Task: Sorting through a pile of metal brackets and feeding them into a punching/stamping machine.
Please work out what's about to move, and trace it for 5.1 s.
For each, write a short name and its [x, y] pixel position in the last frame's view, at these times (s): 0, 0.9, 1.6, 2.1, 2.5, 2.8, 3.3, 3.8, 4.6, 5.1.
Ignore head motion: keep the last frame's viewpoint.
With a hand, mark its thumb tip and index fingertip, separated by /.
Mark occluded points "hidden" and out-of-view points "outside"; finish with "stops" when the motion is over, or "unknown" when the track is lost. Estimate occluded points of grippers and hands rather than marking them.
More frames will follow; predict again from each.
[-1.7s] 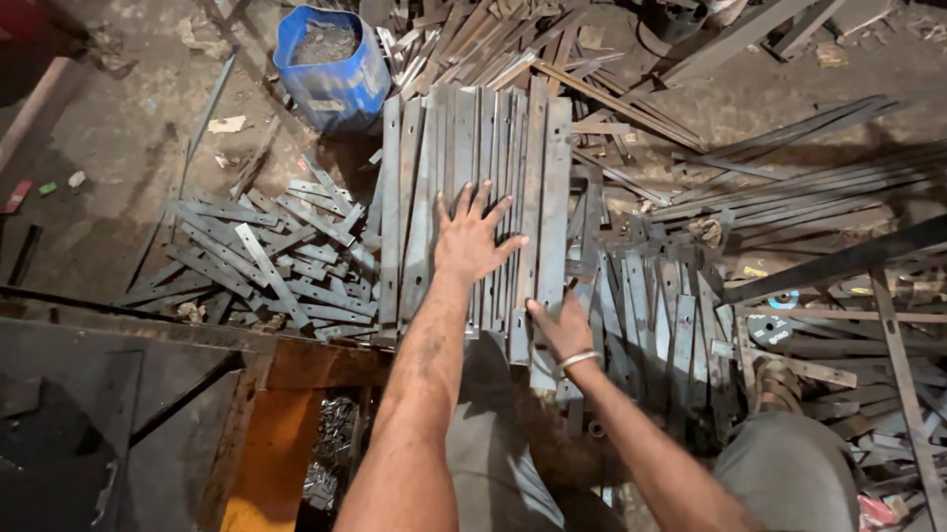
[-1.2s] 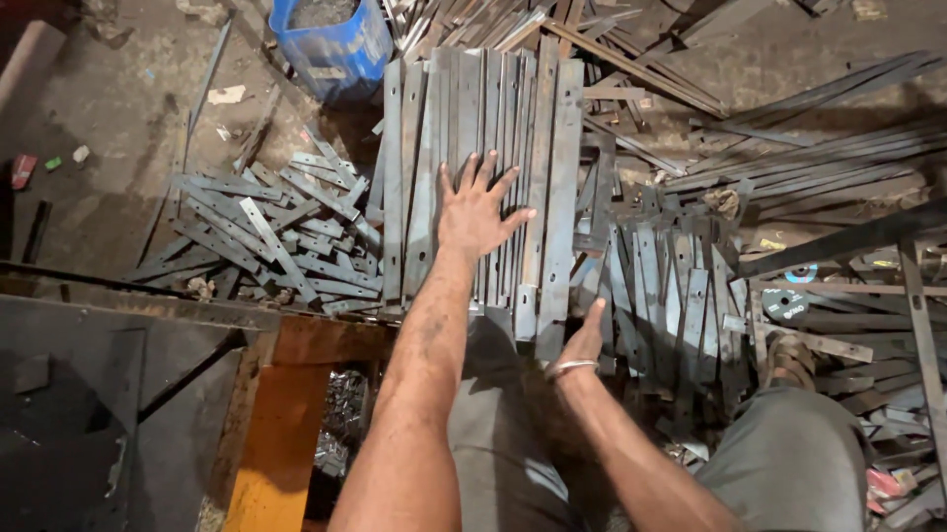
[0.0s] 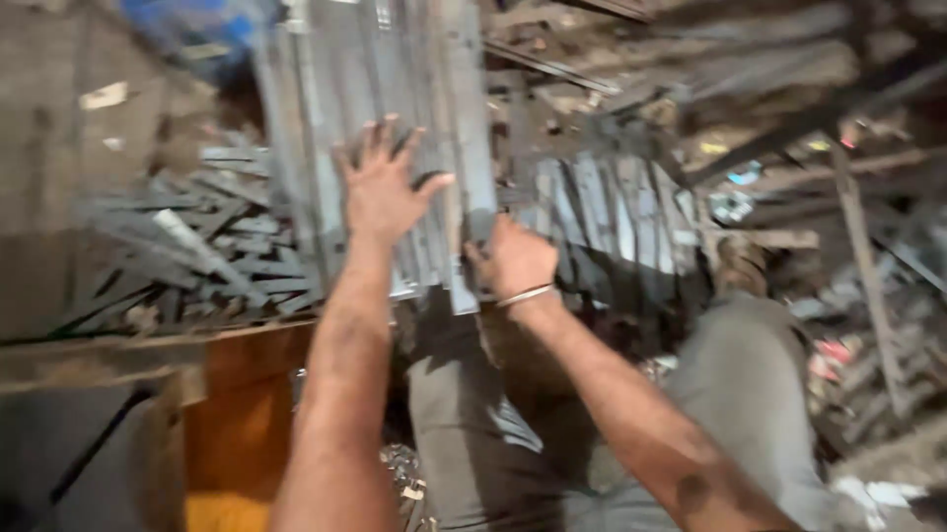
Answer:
bunch of blue-grey metal strips: hidden hidden hidden [574, 243] [599, 243] [619, 221] [538, 150] [500, 152] [495, 128] [495, 128]
left hand: [453, 179]/[419, 126] [462, 179]/[429, 130] [459, 190]/[431, 144] [463, 187]/[430, 142] [475, 194]/[440, 146] [484, 184]/[450, 135] [476, 169]/[444, 124] [483, 177]/[445, 127] [479, 182]/[448, 125] [487, 174]/[452, 136]
right hand: [466, 248]/[502, 232] [598, 278]/[605, 278] [579, 259]/[611, 247] [581, 265]/[597, 256] [575, 281]/[580, 285] [594, 253]/[603, 236] [521, 180]/[542, 180] [473, 200]/[509, 153] [636, 265]/[658, 272] [665, 245]/[690, 254]

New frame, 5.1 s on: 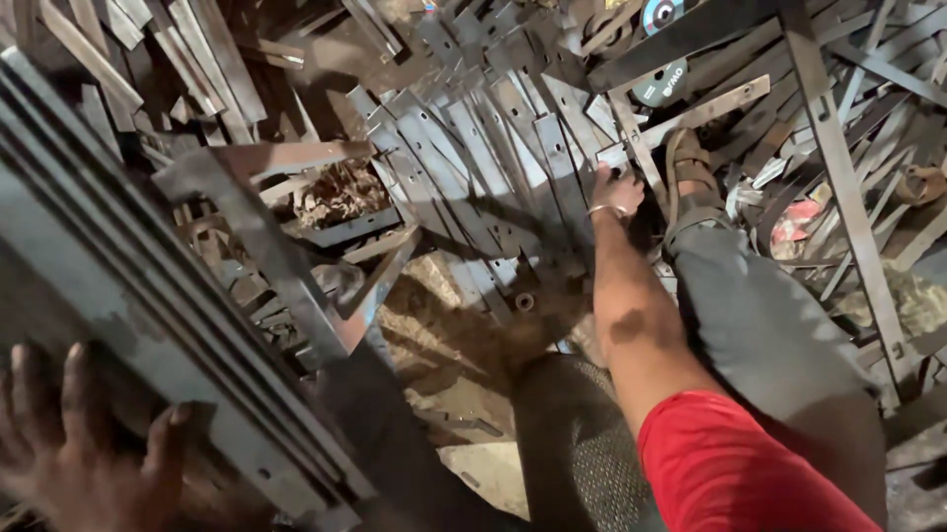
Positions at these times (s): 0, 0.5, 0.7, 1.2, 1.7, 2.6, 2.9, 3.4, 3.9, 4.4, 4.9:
shiny flat metal strip: [618, 154] [611, 171] [568, 199] [490, 208] [475, 206] hidden hidden hidden hidden hidden hidden
bunch of tarnished grey metal strips: hidden hidden hidden hidden hidden hidden hidden hidden [600, 150] [587, 132] [583, 134]
left hand: [179, 400]/[80, 360] [182, 414]/[80, 364] [176, 423]/[74, 368] [175, 424]/[77, 367] [181, 424]/[89, 369] [173, 417]/[77, 364] [175, 416]/[80, 365] [173, 424]/[83, 367] [165, 425]/[74, 369] [173, 417]/[86, 364] [177, 414]/[87, 359]
right hand: [595, 168]/[632, 165] [568, 166]/[578, 184] [490, 207]/[488, 221] [551, 208]/[562, 194] [527, 199]/[550, 178] [564, 221]/[599, 204] [570, 206]/[603, 200] [595, 200]/[607, 198] [583, 187]/[586, 179] [583, 174]/[618, 139] [573, 174]/[608, 146]

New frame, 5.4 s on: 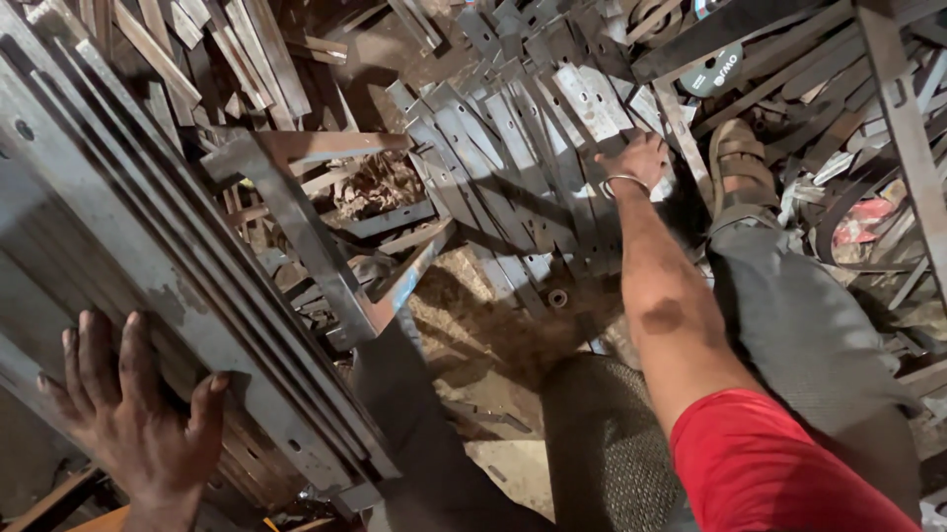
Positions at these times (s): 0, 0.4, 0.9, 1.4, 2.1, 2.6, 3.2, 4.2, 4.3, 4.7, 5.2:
bunch of tarnished grey metal strips: [610, 126] [615, 128] [598, 171] [534, 104] [245, 307] [201, 295] stops
bunch of light grey metal strips: hidden hidden hidden hidden hidden hidden hidden [563, 175] [564, 170] [557, 169] [536, 178]
left hand: [217, 372]/[136, 315] [220, 366]/[140, 311] [245, 366]/[139, 309] [231, 404]/[130, 340] [93, 469]/[14, 417] [196, 407]/[73, 365] [209, 351]/[119, 315] [251, 339]/[161, 307] [253, 339]/[163, 307] [255, 339]/[166, 304] [262, 333]/[166, 298]
right hand: [596, 159]/[640, 129] [594, 175]/[633, 137] [593, 184]/[605, 177] [507, 129]/[553, 115] [136, 250]/[163, 176] [476, 61]/[475, 72] [575, 223]/[587, 223] [559, 199]/[587, 181] [552, 194]/[589, 168] [559, 189]/[571, 183] [525, 199]/[537, 194]

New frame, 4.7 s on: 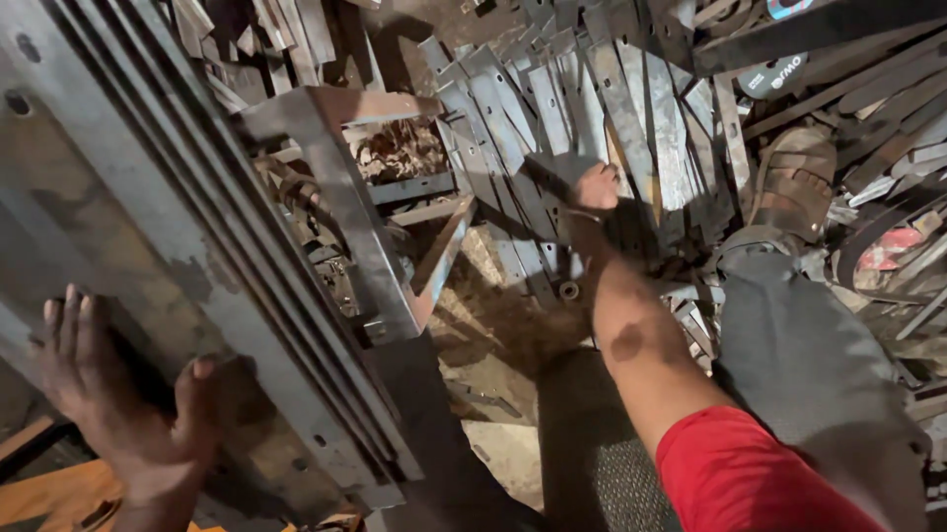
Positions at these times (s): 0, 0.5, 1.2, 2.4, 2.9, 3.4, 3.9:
bunch of light grey metal strips: [586, 148] [564, 158] [239, 284] [181, 318] stops
bunch of metal strips with a yellow-stained end: hidden hidden hidden [671, 141] [646, 139] [628, 181] [581, 187]
left hand: [207, 352]/[85, 300] [217, 344]/[85, 292] [124, 435]/[41, 371] [212, 379]/[97, 316] [220, 370]/[85, 306] [204, 417]/[58, 365] [189, 495]/[31, 444]
right hand: [586, 172]/[600, 167] [550, 182]/[563, 178] [88, 364]/[226, 284] [628, 187]/[699, 176] [612, 201]/[653, 202] [595, 220]/[607, 221] [554, 287]/[560, 271]

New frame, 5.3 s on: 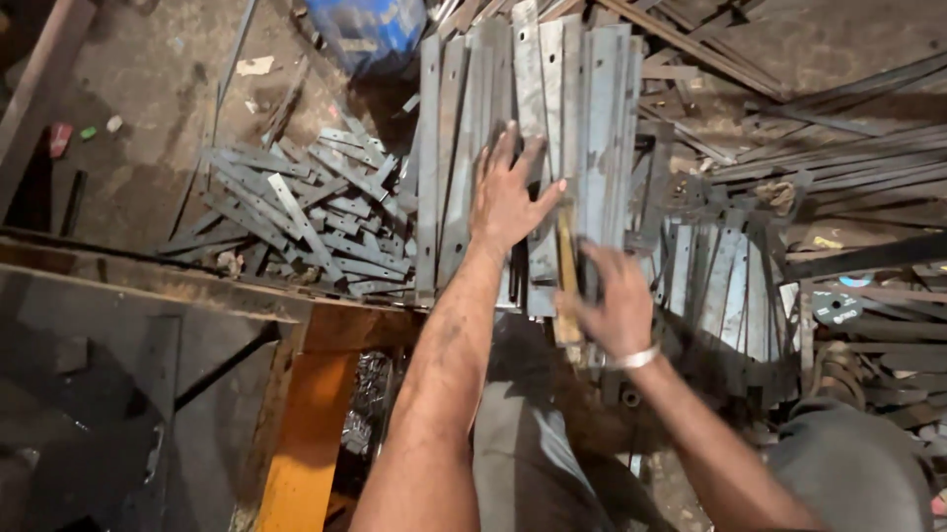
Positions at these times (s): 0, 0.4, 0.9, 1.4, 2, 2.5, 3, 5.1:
bunch of metal strips with a yellow-stained end: [559, 185] [557, 178] [547, 161] [532, 162] [544, 168] stops
left hand: [561, 185]/[535, 134] [538, 183]/[543, 140] [547, 176]/[546, 133] [538, 172]/[542, 127] [550, 156]/[538, 124] [526, 179]/[502, 146] [539, 177]/[501, 150] unknown
right hand: [550, 294]/[580, 246] [521, 346]/[536, 285] [537, 348]/[538, 287] [527, 320]/[540, 264] [682, 299]/[691, 307] [673, 301]/[729, 315] [689, 305]/[703, 307] [704, 356]/[710, 379]

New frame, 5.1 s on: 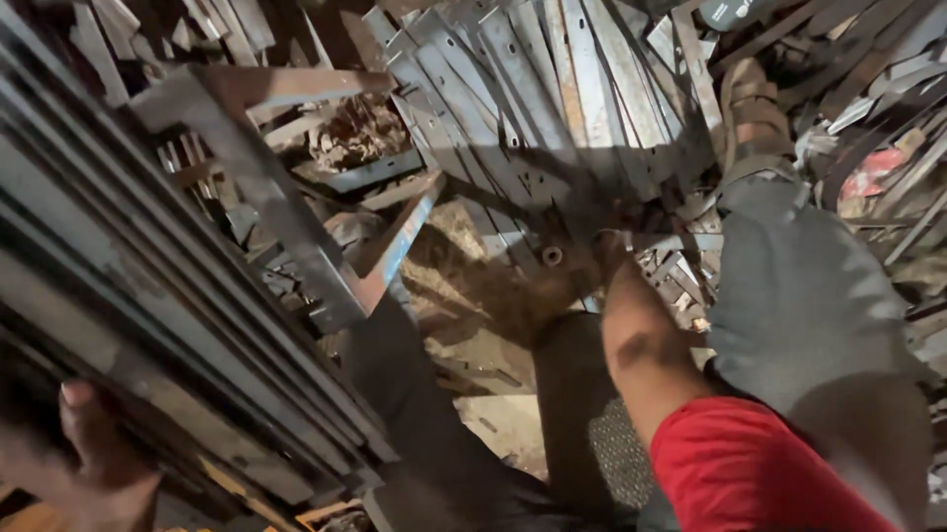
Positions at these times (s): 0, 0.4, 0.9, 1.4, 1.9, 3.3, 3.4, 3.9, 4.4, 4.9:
bunch of grey slotted metal strips: hidden [584, 144] [570, 141] [554, 153] [551, 172] [156, 287] stops
right hand: [619, 200]/[642, 209] [556, 215]/[611, 205] [557, 195]/[589, 181] [539, 199]/[556, 193] [537, 179]/[529, 188] [412, 289]/[454, 231] [510, 225]/[543, 204] [560, 231]/[567, 239] [580, 204]/[585, 206] [595, 198]/[614, 197]

